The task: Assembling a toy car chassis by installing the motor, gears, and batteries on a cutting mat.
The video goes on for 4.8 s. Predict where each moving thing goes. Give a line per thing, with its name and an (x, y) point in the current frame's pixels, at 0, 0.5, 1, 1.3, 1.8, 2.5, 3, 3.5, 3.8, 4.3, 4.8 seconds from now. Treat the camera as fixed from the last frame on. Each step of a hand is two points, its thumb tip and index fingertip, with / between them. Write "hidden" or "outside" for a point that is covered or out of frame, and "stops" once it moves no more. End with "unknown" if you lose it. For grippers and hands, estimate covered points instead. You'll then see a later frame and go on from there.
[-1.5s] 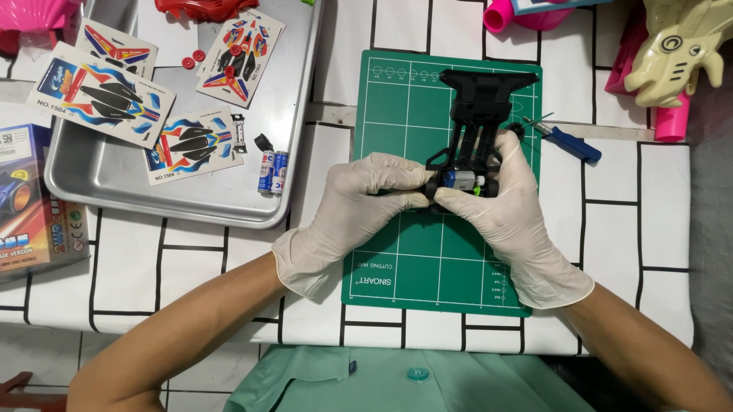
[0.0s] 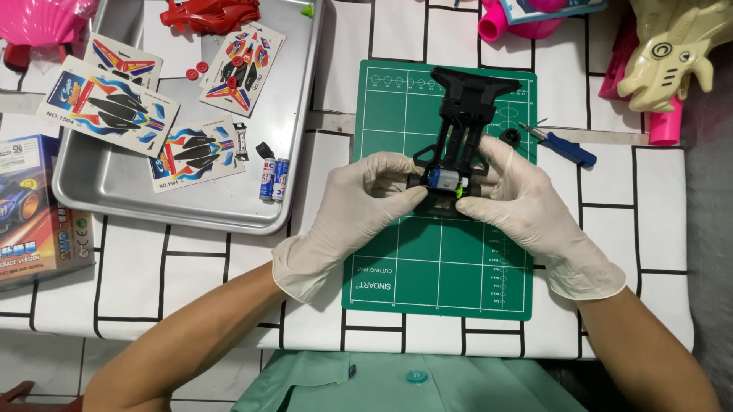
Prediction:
black toy car chassis with motor: (460, 140) (453, 139) (425, 169) (421, 170) (423, 174) (424, 182) (426, 186) (430, 187) stops
black rubber tire: (415, 181) (415, 179) (395, 206) (390, 213) (393, 217) (390, 219) (390, 222) (392, 223) hidden hidden hidden
black wheel with metal axle: (510, 137) (510, 137) (510, 137) (510, 137) (506, 139) (478, 158) (478, 159) (485, 157) (489, 155) (496, 153) (481, 158)
left hand: (425, 193)/(420, 171) (429, 194)/(415, 142) (412, 165)/(408, 129) (404, 166)/(410, 140) (405, 170)/(405, 141) (408, 173)/(416, 137) (411, 178)/(418, 139) (412, 183)/(411, 145) (413, 186)/(412, 148) stops
right hand: (452, 210)/(458, 131) (463, 201)/(465, 125) (449, 230)/(444, 161) (504, 176)/(500, 178) (511, 140)/(519, 115) (484, 157)/(479, 149) (488, 157)/(479, 149) (494, 151)/(480, 149) (484, 159)/(479, 149) (483, 170)/(491, 136) (472, 175)/(481, 146)

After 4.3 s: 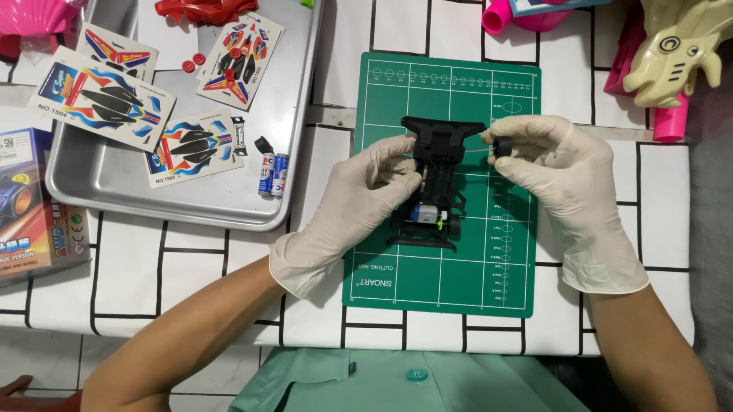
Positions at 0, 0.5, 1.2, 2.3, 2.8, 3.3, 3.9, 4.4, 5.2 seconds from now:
black toy car chassis with motor: (434, 181) (436, 181) (438, 185) (452, 194) (459, 195) (459, 197) (459, 179) stops
black rubber tire: hidden hidden (400, 223) (412, 230) (421, 237) (422, 235) (423, 218) stops
black wheel with metal axle: (502, 148) (487, 154) (479, 157) hidden (498, 164) (499, 164) (502, 145) (499, 146) (495, 148)
small black wheel hub: (263, 145) (263, 145) (263, 145) (263, 145) (263, 145) (330, 144) (421, 142) stops
left hand: (417, 181)/(418, 141) (419, 183)/(418, 143) (422, 182)/(420, 145) (445, 193)/(442, 157) (382, 174)/(386, 142) (260, 151)/(271, 131) (433, 158)/(429, 124) stops
right hand: (488, 165)/(497, 131) (477, 171)/(486, 141) (467, 174)/(484, 134) (459, 161)/(470, 124) (451, 166)/(472, 127) (452, 164)/(475, 126) (456, 141)/(477, 109) (457, 144)/(481, 112) (451, 147)/(474, 115)

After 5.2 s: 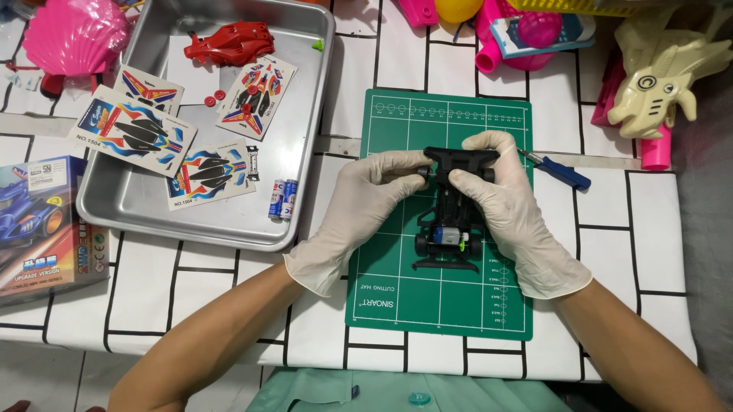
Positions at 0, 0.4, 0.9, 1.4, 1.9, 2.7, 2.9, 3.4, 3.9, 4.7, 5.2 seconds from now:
black wheel with metal axle: (488, 175) (488, 176) (487, 177) (484, 178) (484, 181) (483, 179) (483, 179) (482, 180) (482, 183) (498, 184) (502, 181)
small black wheel hub: (424, 173) (424, 175) (423, 174) (425, 175) (425, 179) (427, 176) (427, 176) (424, 177) (425, 179) (440, 181) (446, 176)
left hand: (428, 180)/(430, 155) (432, 186)/(429, 157) (430, 184)/(423, 156) (432, 186)/(425, 162) (433, 186)/(425, 162) (432, 185)/(424, 162) (431, 185)/(424, 161) (432, 187)/(422, 158) (432, 190)/(420, 160) (206, 110)/(208, 88) (213, 148)/(219, 131)
right hand: (447, 175)/(468, 146) (447, 175)/(469, 146) (450, 175)/(468, 148) (448, 175)/(468, 151) (449, 177)/(468, 153) (448, 176)/(468, 152) (449, 176)/(468, 153) (447, 176)/(467, 153) (436, 184)/(460, 151) (439, 188)/(470, 141) (450, 181)/(476, 140)

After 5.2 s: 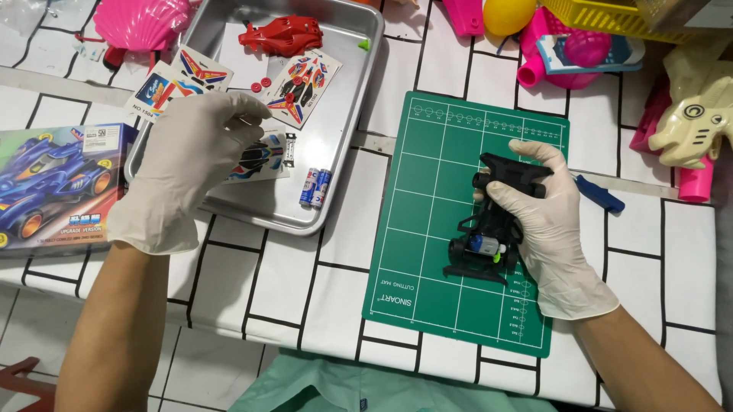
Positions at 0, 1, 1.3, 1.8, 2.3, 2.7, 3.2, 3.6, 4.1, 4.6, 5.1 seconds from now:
black rubber tire: hidden (279, 31) (279, 31) (302, 22) (467, 166) (467, 174) (470, 176) (470, 176) (471, 176) (469, 178) (473, 173)
red toy car body shell: (282, 37) (303, 47) (309, 48) stops
left hand: (258, 129)/(266, 114) (291, 81)/(284, 36) (265, 30)/(285, 13) (312, 43)/(313, 8) (473, 177)/(477, 150) (470, 185)/(474, 156) (472, 189)/(474, 157) (474, 191)/(473, 158) (475, 192)/(472, 158) (471, 192)/(465, 157) (470, 183)/(469, 156)

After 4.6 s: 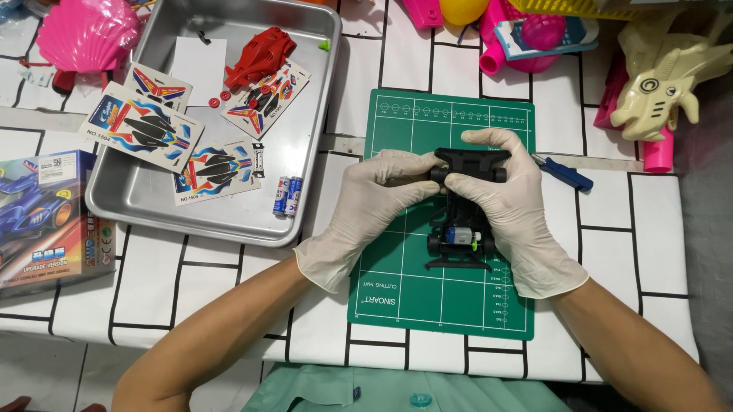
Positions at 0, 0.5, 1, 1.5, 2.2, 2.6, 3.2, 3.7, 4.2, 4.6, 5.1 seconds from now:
left hand: (440, 188)/(431, 153) (439, 179)/(436, 152) (441, 188)/(433, 157) (440, 185)/(433, 154) (437, 183)/(432, 156) (443, 189)/(434, 159) (439, 186)/(433, 156) (437, 192)/(430, 164) stops

